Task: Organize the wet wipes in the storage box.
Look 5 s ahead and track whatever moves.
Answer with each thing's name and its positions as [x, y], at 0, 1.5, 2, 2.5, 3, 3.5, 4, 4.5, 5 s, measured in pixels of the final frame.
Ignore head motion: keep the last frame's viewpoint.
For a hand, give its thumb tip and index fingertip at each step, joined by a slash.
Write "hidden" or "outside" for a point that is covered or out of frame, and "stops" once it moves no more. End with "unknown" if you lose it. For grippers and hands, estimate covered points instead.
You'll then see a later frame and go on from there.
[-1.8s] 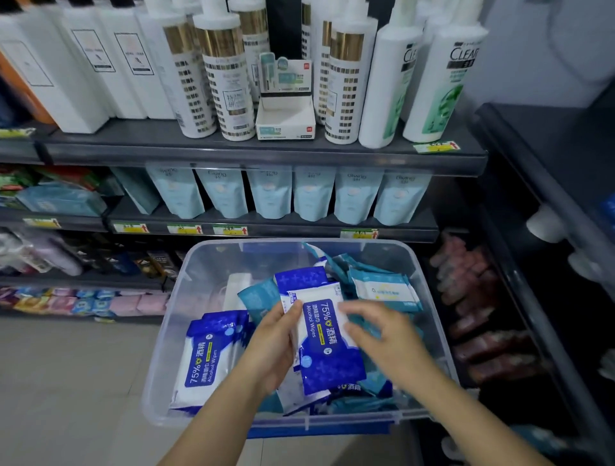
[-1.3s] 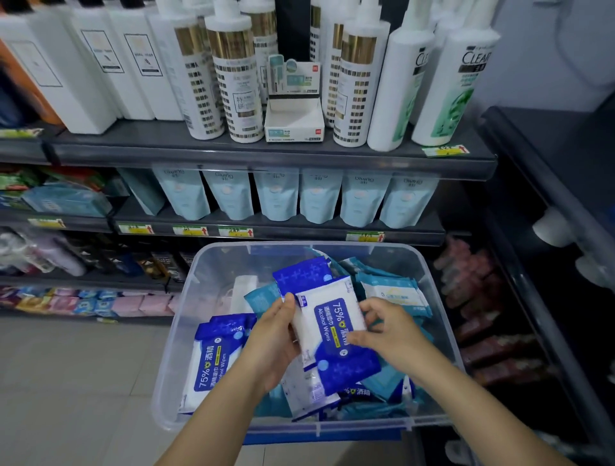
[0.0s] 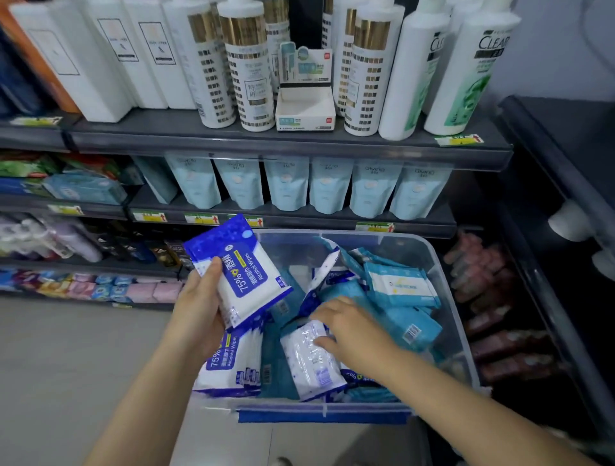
stack of blue alcohol wipe packs: [238, 272] [263, 285] [286, 310] [295, 317] [216, 290] [217, 301] [211, 313] [233, 311] [283, 298]
blue and white alcohol wipe pack: [312, 360] [301, 301] [334, 286] [309, 319] [217, 286] [218, 297] [213, 310] [232, 305] [285, 296]
blue and white alcohol wipe pack: hidden hidden hidden hidden hidden [352, 293] [352, 293] [311, 295] [307, 265]
left hand: [223, 257]/[233, 254] [277, 278]/[268, 268] [259, 281]/[274, 280] [269, 270]/[290, 279] [225, 287]/[207, 280] [227, 296]/[204, 286] [219, 310]/[198, 301] [239, 305]/[228, 298] [300, 305]/[280, 281]
right hand: [311, 332]/[308, 306] [343, 278]/[337, 277] [346, 278]/[347, 248] [286, 286]/[285, 276] [314, 308]/[313, 299] [303, 359]/[297, 330] [325, 346]/[310, 306] [329, 286]/[324, 287] [290, 248]/[296, 258]

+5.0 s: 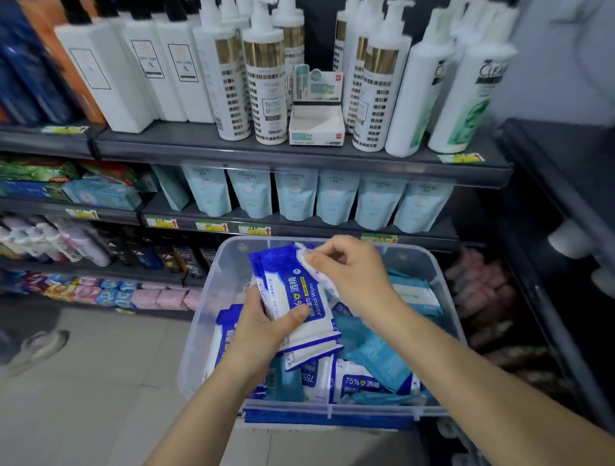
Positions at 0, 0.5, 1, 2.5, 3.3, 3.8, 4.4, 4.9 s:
stack of blue alcohol wipe packs: [293, 300] [291, 314] [289, 308] [221, 301] [259, 293] [257, 278] [238, 268] [247, 250]
blue and white alcohol wipe pack: [317, 269] [314, 294] [315, 288] [226, 293] [265, 287] hidden hidden hidden
blue and white alcohol wipe pack: [317, 379] [317, 379] [317, 379] [316, 373] [332, 277] [261, 270] [236, 267] [252, 256]
left hand: [309, 307]/[290, 285] [297, 297]/[285, 286] [295, 291]/[285, 282] [225, 298]/[209, 286] [266, 292]/[250, 277] [273, 295]/[252, 265] [204, 255]/[214, 243] [207, 256]/[241, 253]
right hand: [301, 252]/[308, 261] [312, 267]/[299, 256] [331, 294]/[333, 276] [306, 355]/[310, 336] [341, 278]/[330, 272] [275, 282]/[265, 264] [234, 276]/[231, 260] [229, 274]/[245, 244]

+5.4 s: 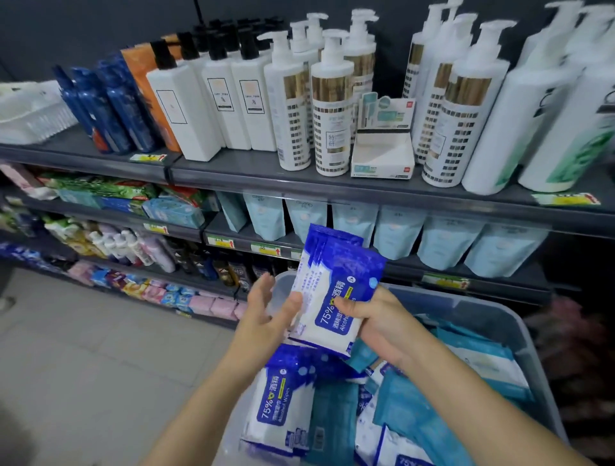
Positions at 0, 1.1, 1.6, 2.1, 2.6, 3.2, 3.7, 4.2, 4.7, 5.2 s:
stack of blue alcohol wipe packs: [334, 291] [232, 277] [258, 273] [319, 284] [320, 307] [313, 323] [314, 325] [310, 325] [303, 321] [298, 323]
blue and white alcohol wipe pack: [338, 296] [232, 277] [258, 273] [321, 285] [323, 310] [313, 323] [314, 325] [310, 325] [303, 321] [298, 323]
teal and white wipe pack: hidden [339, 353] [363, 362] [352, 372] [347, 373] [347, 370] [354, 372] [346, 386] stops
left hand: [301, 295]/[280, 272] [241, 299]/[227, 275] [270, 294]/[251, 270] [321, 311]/[307, 272] [323, 331]/[306, 291] [324, 336]/[306, 318] [320, 337]/[302, 322] [295, 326]/[292, 313] [284, 296]/[290, 291] [270, 299]/[269, 286]
right hand: [331, 305]/[323, 282] [336, 336]/[303, 323] [347, 339]/[334, 326] [360, 361]/[350, 346] [355, 359]/[346, 344] [355, 356]/[345, 343] [371, 366]/[347, 354] [324, 326]/[329, 328] [306, 326]/[304, 323] [307, 303]/[302, 318]

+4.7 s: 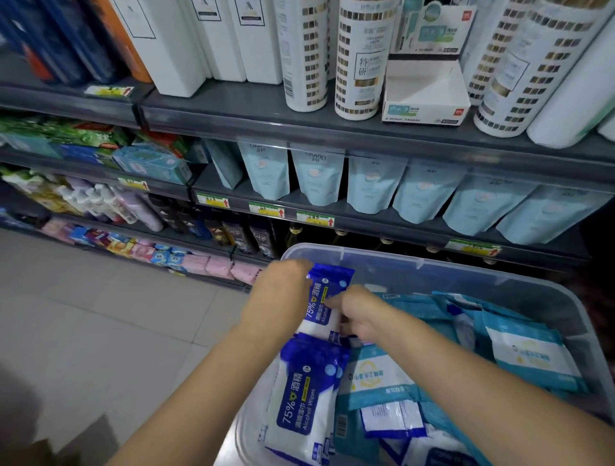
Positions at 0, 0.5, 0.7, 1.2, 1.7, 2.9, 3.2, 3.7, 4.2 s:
bunch of teal wipe packs: hidden hidden hidden hidden hidden [487, 424] [479, 425] [462, 383] [414, 377]
teal and white wipe pack: [531, 353] [531, 353] [531, 353] [531, 353] [531, 353] [531, 353] [531, 353] [531, 353] [514, 349]
teal and white wipe pack: [375, 377] [375, 377] [375, 377] [375, 377] [390, 383] [394, 383] hidden hidden hidden
left hand: [301, 275]/[306, 268] [284, 278]/[281, 261] [283, 280]/[281, 260] [294, 292]/[291, 260] [396, 360]/[403, 333] [407, 408]/[402, 374] [420, 365]/[433, 391] [437, 388]/[447, 370] [392, 372]/[399, 358]
right hand: [323, 305]/[320, 300] [323, 278]/[317, 294] [318, 278]/[319, 293] [380, 325]/[375, 293] [482, 381]/[510, 327] [506, 428]/[476, 385] [503, 406]/[478, 392] [478, 365]/[468, 371] [489, 376]/[516, 329]

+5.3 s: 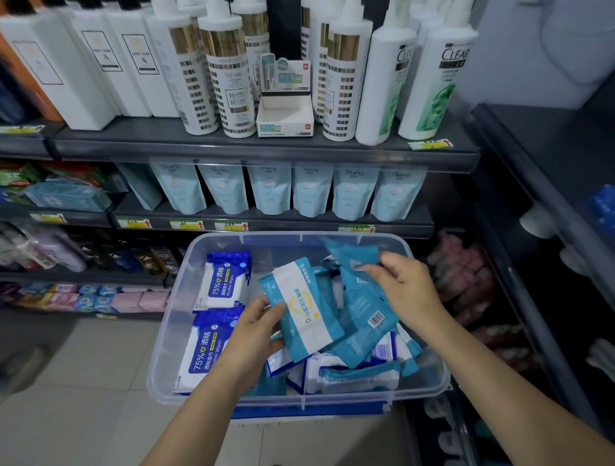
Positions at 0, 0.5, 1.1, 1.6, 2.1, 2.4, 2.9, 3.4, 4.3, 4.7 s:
bunch of teal wipe packs: [302, 307] [282, 298] [302, 309] [300, 315] [273, 303] [276, 303] [270, 294] [263, 290] [273, 303] [275, 296]
teal and white wipe pack: [354, 258] [314, 314] [316, 303] [307, 312] [275, 301] [278, 301] hidden hidden hidden hidden
teal and white wipe pack: hidden hidden hidden [378, 283] [368, 285] [355, 275] [304, 304] [302, 304] [271, 302] hidden
teal and white wipe pack: hidden hidden hidden hidden hidden hidden hidden hidden [328, 252] [281, 281]
left hand: [283, 303]/[290, 299] [301, 312]/[290, 292] [306, 313]/[291, 277] [293, 305]/[289, 288] [261, 295]/[252, 278] [264, 296]/[258, 279] [292, 298]/[281, 279] [295, 305]/[267, 279] [251, 288]/[255, 284] [250, 276]/[257, 275]
right hand: [365, 264]/[356, 267] [334, 313]/[316, 316] [321, 280]/[319, 274] [316, 287]/[320, 277] [365, 321]/[337, 296] [365, 274]/[357, 265] [340, 291]/[319, 297] [325, 297]/[324, 277] [351, 264]/[350, 255] [290, 308]/[309, 263]

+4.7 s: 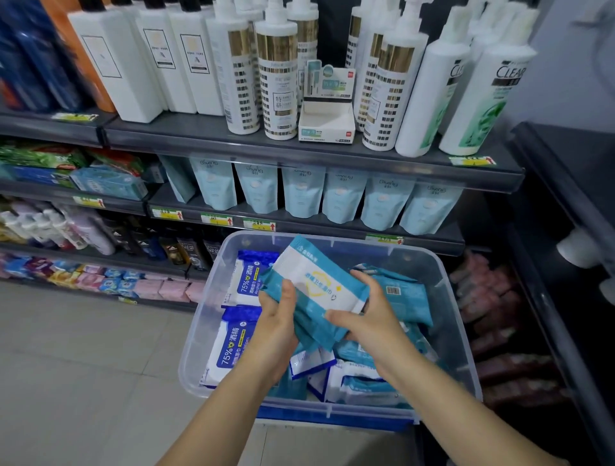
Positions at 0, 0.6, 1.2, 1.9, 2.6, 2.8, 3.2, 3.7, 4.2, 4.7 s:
bunch of teal wipe packs: [309, 300] [296, 300] [315, 307] [402, 313] [404, 314] [404, 311] [379, 292] [356, 300] [373, 293] [409, 270]
teal and white wipe pack: [317, 285] [298, 291] [317, 305] [402, 313] [404, 314] [406, 311] [381, 292] [358, 300] [375, 293] [409, 270]
teal and white wipe pack: hidden hidden hidden [333, 275] [338, 270] [337, 272] [340, 276] [339, 293] hidden hidden
left hand: [288, 277]/[293, 277] [295, 280]/[284, 271] [313, 281]/[305, 279] [319, 281]/[318, 259] [322, 260]/[328, 260] [318, 271]/[323, 271] [331, 287]/[336, 263] [360, 299]/[343, 276] [366, 285]/[356, 277] [346, 282]/[324, 275]
right hand: [323, 314]/[345, 270] [294, 304]/[297, 280] [311, 300]/[317, 281] [398, 302]/[405, 270] [398, 305]/[403, 279] [401, 301]/[402, 287] [378, 284]/[376, 265] [354, 290]/[354, 270] [368, 290]/[373, 262] [404, 264]/[411, 239]

